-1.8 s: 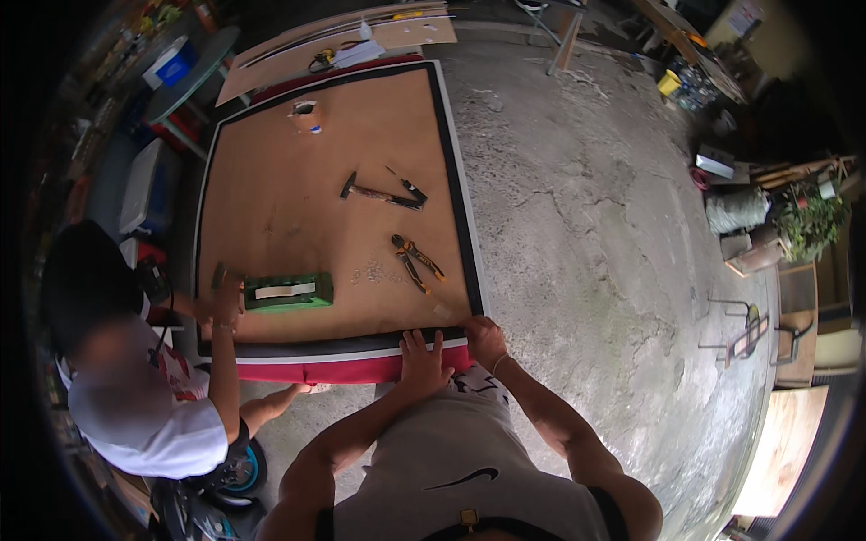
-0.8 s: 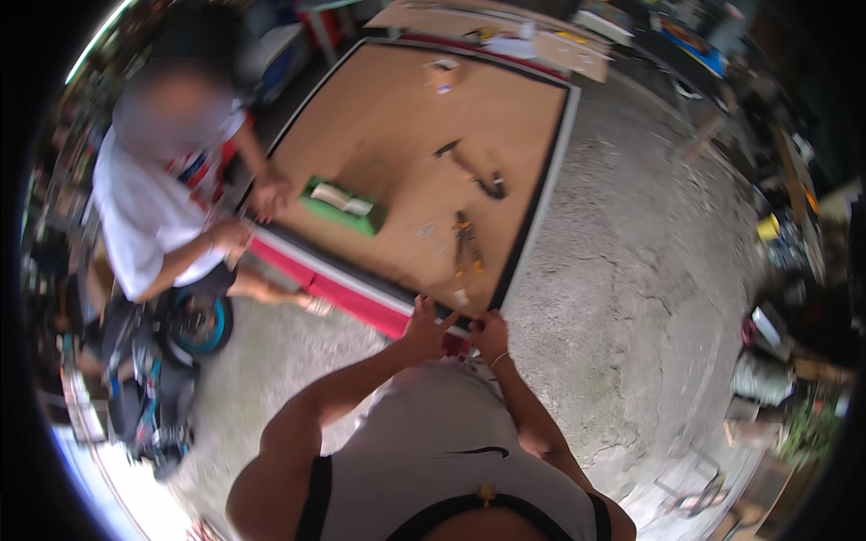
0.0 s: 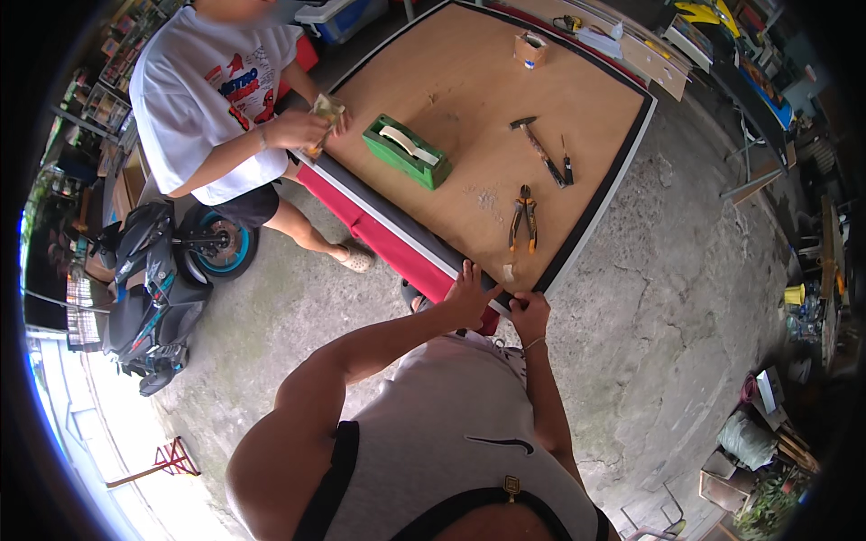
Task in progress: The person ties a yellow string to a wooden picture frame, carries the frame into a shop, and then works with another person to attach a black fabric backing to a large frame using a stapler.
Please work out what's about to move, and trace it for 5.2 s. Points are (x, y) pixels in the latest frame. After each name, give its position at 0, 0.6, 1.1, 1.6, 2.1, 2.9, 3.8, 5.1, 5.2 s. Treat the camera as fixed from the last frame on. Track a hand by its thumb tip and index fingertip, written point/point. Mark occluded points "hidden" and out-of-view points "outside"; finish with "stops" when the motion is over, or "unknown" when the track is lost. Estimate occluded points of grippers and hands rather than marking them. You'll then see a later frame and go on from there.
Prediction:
left hand: (475, 322)/(502, 283) (478, 316)/(499, 283) (491, 299)/(497, 286) (490, 295)/(491, 283) (490, 287)/(489, 282) (503, 292)/(501, 287) stops

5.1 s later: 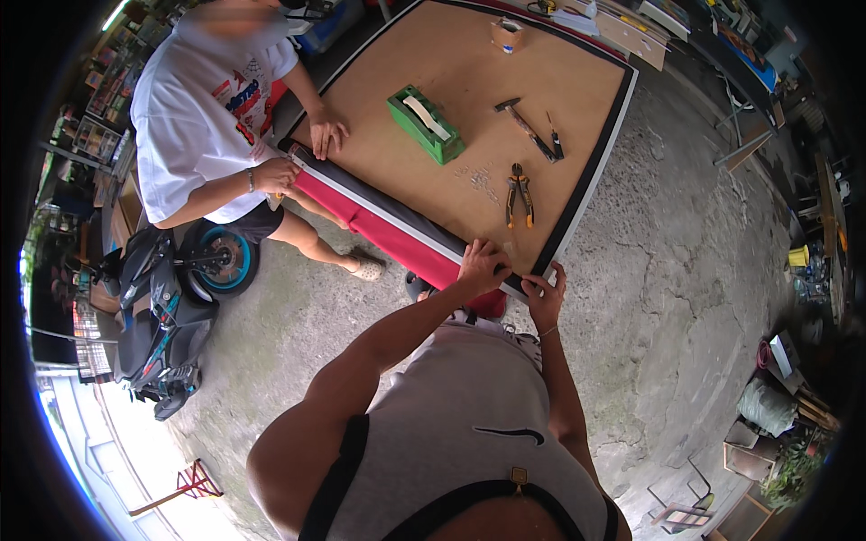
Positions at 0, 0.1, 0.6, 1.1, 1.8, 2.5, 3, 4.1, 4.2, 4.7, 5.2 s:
left hand: (507, 272)/(507, 266) (507, 273)/(507, 266) (508, 273)/(507, 266) (508, 272)/(508, 266) (509, 273)/(508, 266) (509, 274)/(509, 268) (507, 274)/(506, 268) (506, 276)/(506, 272) (507, 276)/(507, 272) (497, 281)/(480, 272) (510, 299)/(488, 277)
right hand: (523, 285)/(527, 277) (523, 285)/(528, 278) (523, 285)/(528, 278) (523, 285)/(528, 277) (524, 285)/(529, 277) (524, 286)/(529, 279) (521, 286)/(526, 278) (521, 290)/(530, 275) (522, 289)/(531, 275) (512, 288)/(512, 283) (503, 244)/(503, 236)

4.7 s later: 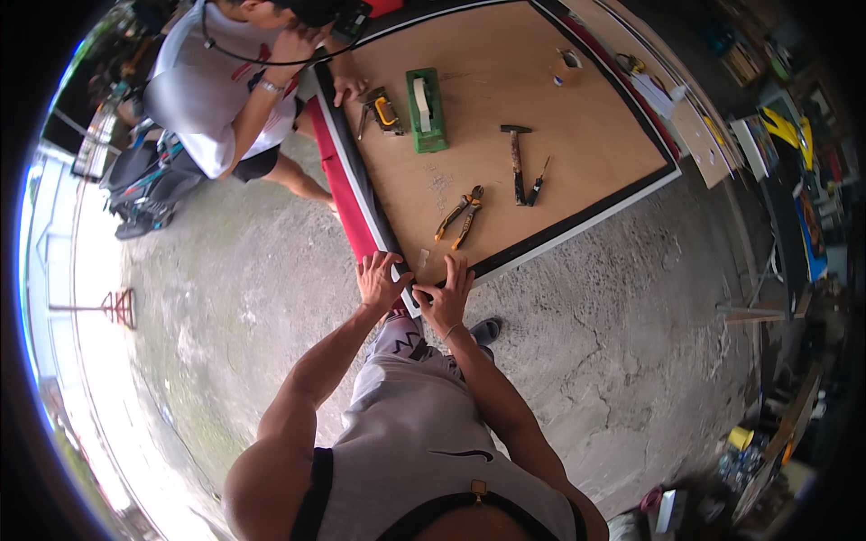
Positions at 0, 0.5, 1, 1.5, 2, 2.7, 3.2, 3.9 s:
piece of masking tape: hidden hidden (432, 121) (437, 265) (433, 296) (425, 298) (423, 302) (430, 300)
left hand: (409, 278)/(397, 262) (412, 300)/(403, 270) (430, 308)/(410, 274) (428, 306)/(384, 279) (440, 307)/(402, 292) (429, 306)/(417, 293) (428, 301)/(418, 299) (444, 295)/(406, 284)
right hand: (415, 292)/(418, 288) (424, 250)/(431, 243) (432, 124)/(431, 124) (428, 266)/(438, 273) (426, 295)/(446, 296) (422, 299)/(441, 299) (428, 301)/(447, 297) (456, 295)/(474, 283)

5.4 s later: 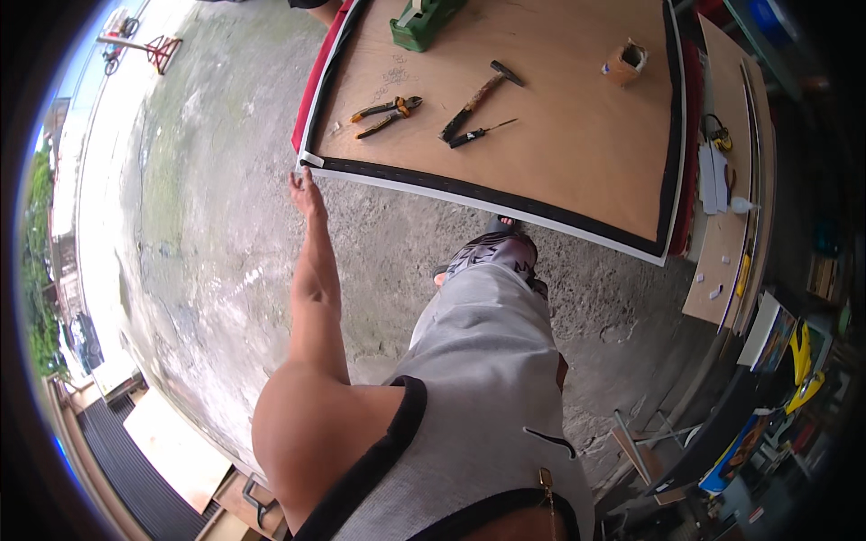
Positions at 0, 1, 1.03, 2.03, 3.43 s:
left hand: (306, 167)/(288, 172) (315, 160)/(310, 162) (316, 164)/(309, 164) (584, 153)/(572, 126) (606, 484)/(608, 476)
right hand: (545, 346)/(547, 346) (619, 329)/(616, 333) (617, 327)/(613, 332) (665, 290)/(662, 292) (534, 479)/(532, 474)

